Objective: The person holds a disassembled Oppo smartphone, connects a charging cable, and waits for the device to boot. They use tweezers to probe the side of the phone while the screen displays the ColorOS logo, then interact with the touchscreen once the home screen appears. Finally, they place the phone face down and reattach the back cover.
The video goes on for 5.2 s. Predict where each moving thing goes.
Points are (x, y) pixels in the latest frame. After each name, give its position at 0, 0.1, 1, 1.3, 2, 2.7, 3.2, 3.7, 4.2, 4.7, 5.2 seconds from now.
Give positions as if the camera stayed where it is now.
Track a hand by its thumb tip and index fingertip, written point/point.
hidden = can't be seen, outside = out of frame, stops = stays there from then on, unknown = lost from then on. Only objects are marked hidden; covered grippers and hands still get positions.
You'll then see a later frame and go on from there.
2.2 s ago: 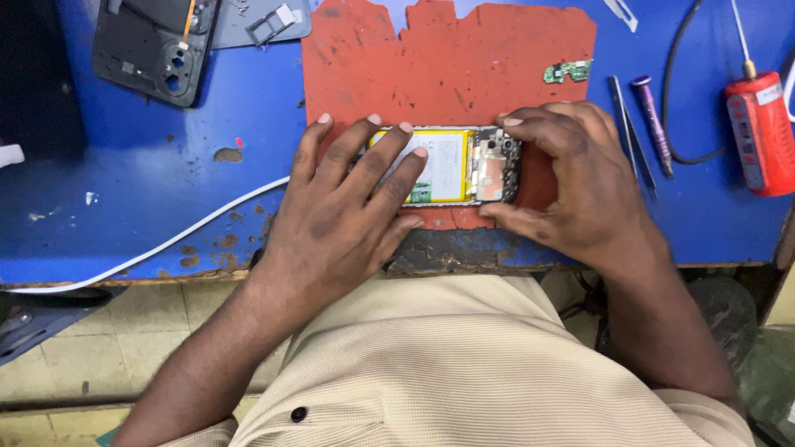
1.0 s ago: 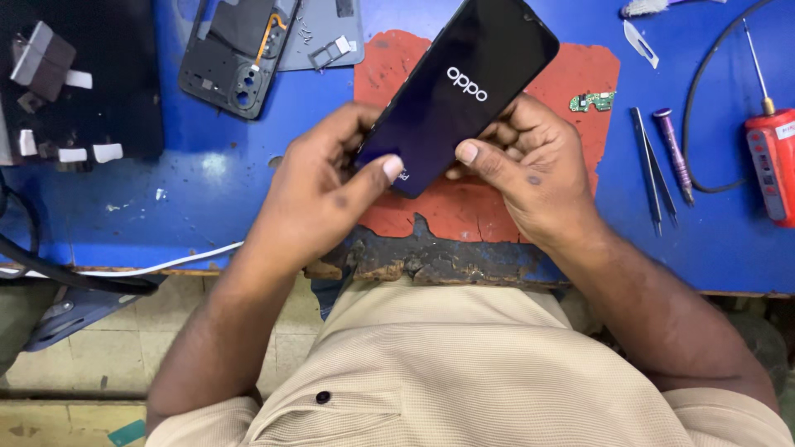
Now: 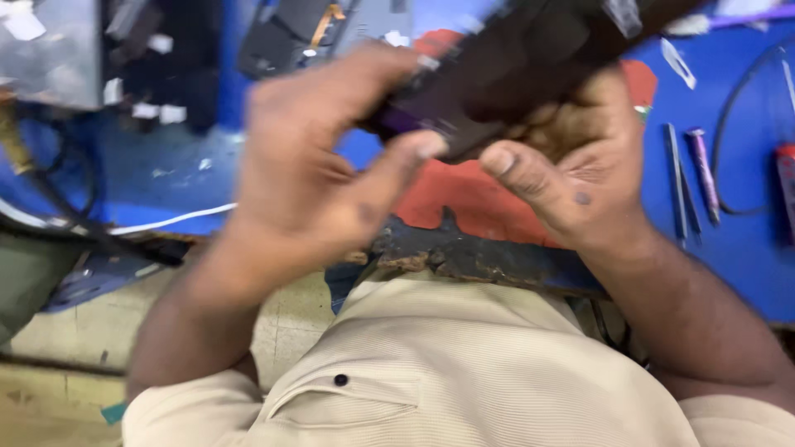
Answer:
black Oppo smartphone: (534, 62) (554, 63) (606, 47) (566, 41) (586, 29) outside outside outside (588, 50) (591, 63) (589, 28)
white charging cable: (168, 222) (168, 222) (419, 219) (402, 227) stops
left hand: (437, 134)/(425, 80) (441, 154)/(431, 106) (377, 226)/(368, 172) outside/(541, 15) outside/(596, 47) outside/(603, 11) outside/(609, 17) outside/(594, 22) (523, 14)/(594, 84) (522, 25)/(597, 87) outside/(600, 54)
right hand: (499, 149)/(535, 64) (488, 149)/(502, 107) (576, 113)/(595, 55) (557, 116)/(557, 60) (641, 68)/(672, 42) (695, 47)/(695, 62) (677, 83)/(661, 73) (524, 184)/(518, 101) (631, 108)/outside (602, 124)/outside (677, 77)/(731, 22)

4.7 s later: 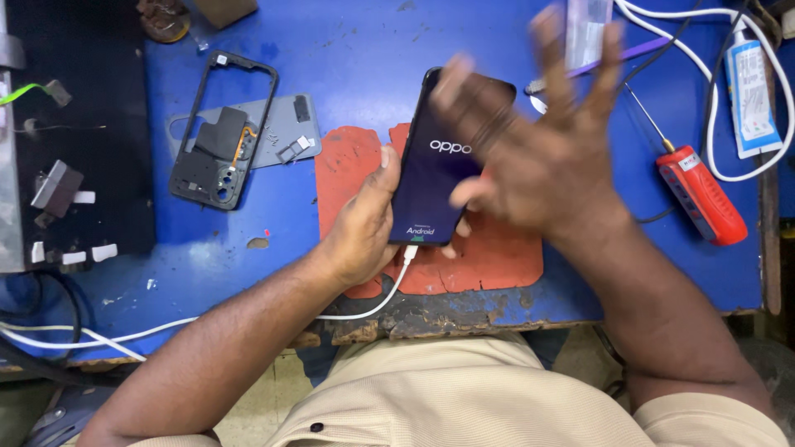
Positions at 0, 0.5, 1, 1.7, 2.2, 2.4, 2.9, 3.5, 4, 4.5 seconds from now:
black Oppo smartphone: (445, 159) (432, 138) (430, 142) (425, 135) (444, 143) (447, 169) (432, 144) (406, 119) (384, 107) (400, 110)
left hand: (383, 147)/(460, 171) (372, 130)/(452, 150) (371, 133)/(453, 151) (360, 129)/(441, 145) (361, 137)/(440, 149) (384, 151)/(463, 187) (365, 134)/(453, 154) (341, 123)/(432, 126) (317, 116)/(419, 120) (336, 128)/(434, 129)
right hand: (456, 203)/(438, 88) (501, 158)/(521, 118) (473, 169)/(473, 63) (470, 163)/(475, 138) (436, 245)/(398, 170) (459, 210)/(436, 110) (542, 89)/(539, 70) (491, 126)/(498, 118) (469, 162)/(469, 148) (428, 199)/(423, 145)

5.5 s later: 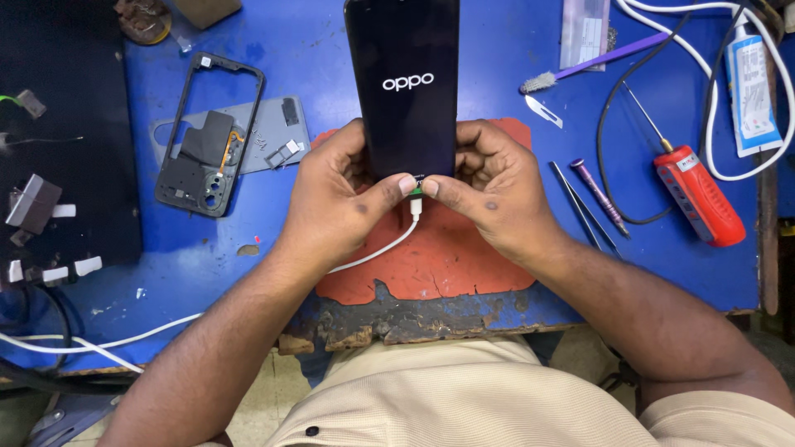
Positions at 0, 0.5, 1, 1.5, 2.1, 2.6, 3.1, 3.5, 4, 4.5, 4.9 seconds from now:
black Oppo smartphone: (407, 92) (408, 91) (406, 96) (420, 90) (420, 92) (416, 91) (413, 94) (410, 96) (417, 102) (420, 101) (430, 99)
left hand: (412, 184)/(409, 138) (410, 183)/(407, 139) (410, 183)/(408, 141) (406, 179)/(402, 156) (406, 186)/(405, 154) (404, 183)/(404, 134) (408, 183)/(403, 138) (408, 185)/(402, 144) (410, 190)/(404, 153) (409, 191)/(403, 155) (416, 189)/(411, 144)

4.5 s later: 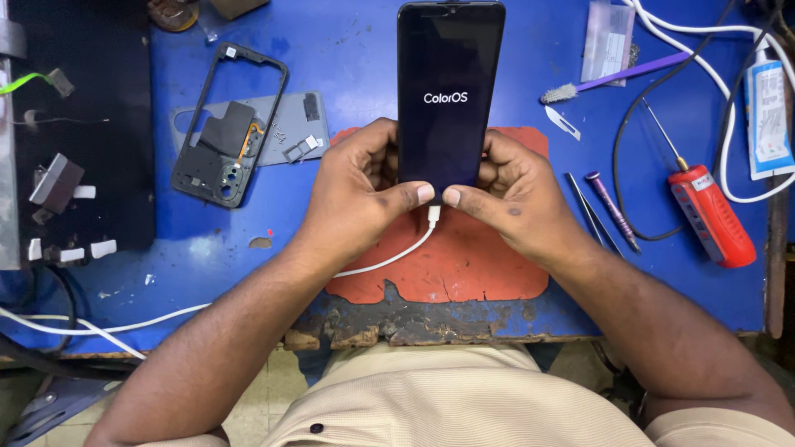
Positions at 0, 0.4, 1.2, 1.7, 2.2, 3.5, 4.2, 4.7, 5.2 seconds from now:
black Oppo smartphone: (446, 103) (457, 102) (448, 110) (437, 106) (445, 111) (457, 115) stops
small green circuit board: hidden hidden hidden (538, 183) (531, 182) (562, 143) stops
left hand: (430, 191)/(426, 155) (437, 189)/(435, 144) (439, 187)/(445, 139) (436, 184)/(440, 136) (438, 188)/(442, 136) (445, 195)/(450, 143) (438, 206)/(450, 128) (439, 208)/(451, 132) (439, 209)/(452, 136)
right hand: (452, 195)/(445, 149) (452, 195)/(451, 145) (450, 196)/(447, 151) (551, 118)/(546, 106) (547, 185)/(546, 169) (459, 209)/(449, 168) stops

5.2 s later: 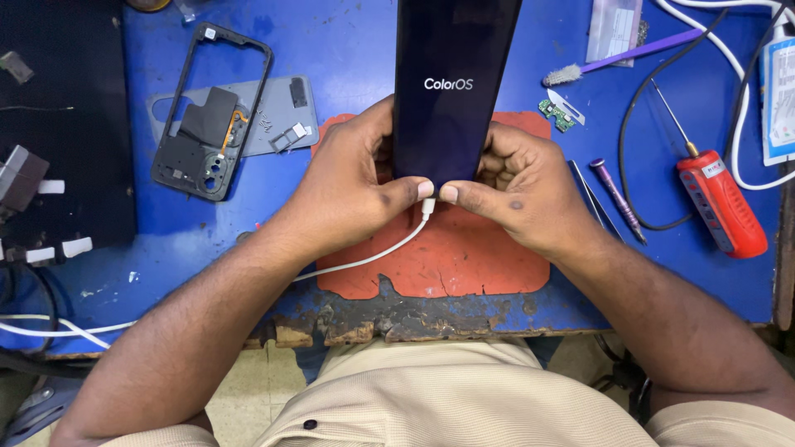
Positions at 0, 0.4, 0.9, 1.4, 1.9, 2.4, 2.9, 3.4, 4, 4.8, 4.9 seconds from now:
black Oppo smartphone: (448, 91) (448, 92) (449, 91) (448, 91) (436, 90) (431, 100) (433, 105) (427, 112) (464, 135) (462, 143) (463, 143)
left hand: (427, 189)/(441, 111) (427, 188)/(440, 113) (426, 188)/(439, 113) (424, 190)/(439, 109) (447, 185)/(430, 97) (436, 211)/(449, 110) (429, 216)/(458, 105) (422, 213)/(445, 111) (443, 235)/(467, 120) (435, 234)/(465, 153) (436, 234)/(464, 142)
right hand: (449, 189)/(439, 149) (449, 189)/(439, 149) (449, 190)/(439, 149) (451, 189)/(440, 136) (444, 193)/(440, 134) (438, 243)/(446, 140) (439, 235)/(443, 143) (461, 207)/(452, 147) (509, 147)/(509, 139) (623, 85)/(619, 80) (607, 99)/(612, 91)

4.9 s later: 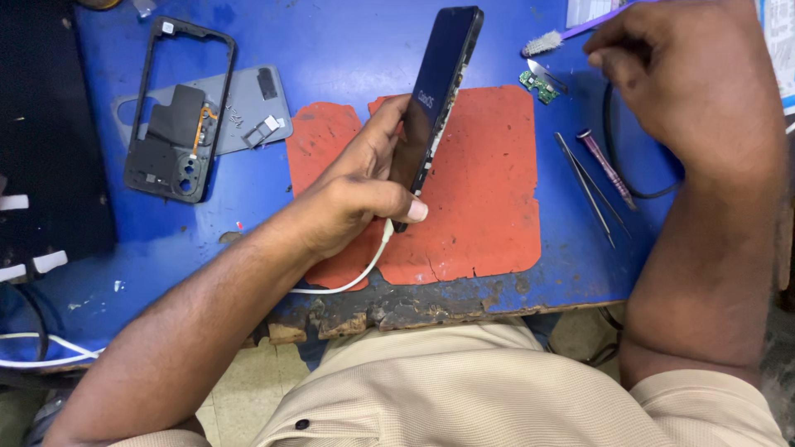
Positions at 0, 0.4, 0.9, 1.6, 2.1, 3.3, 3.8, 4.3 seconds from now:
metal tweezers: (589, 185) (600, 181) (555, 116) (581, 105) (591, 111) (587, 112) (594, 108) (594, 114)
right hand: (596, 51)/(601, 41) (565, 150)/(565, 121) (504, 138)/(506, 114) (546, 115)/(551, 91) (517, 114)/(554, 98) (515, 109)/(550, 97) (520, 111)/(555, 100) (514, 117)/(561, 97)

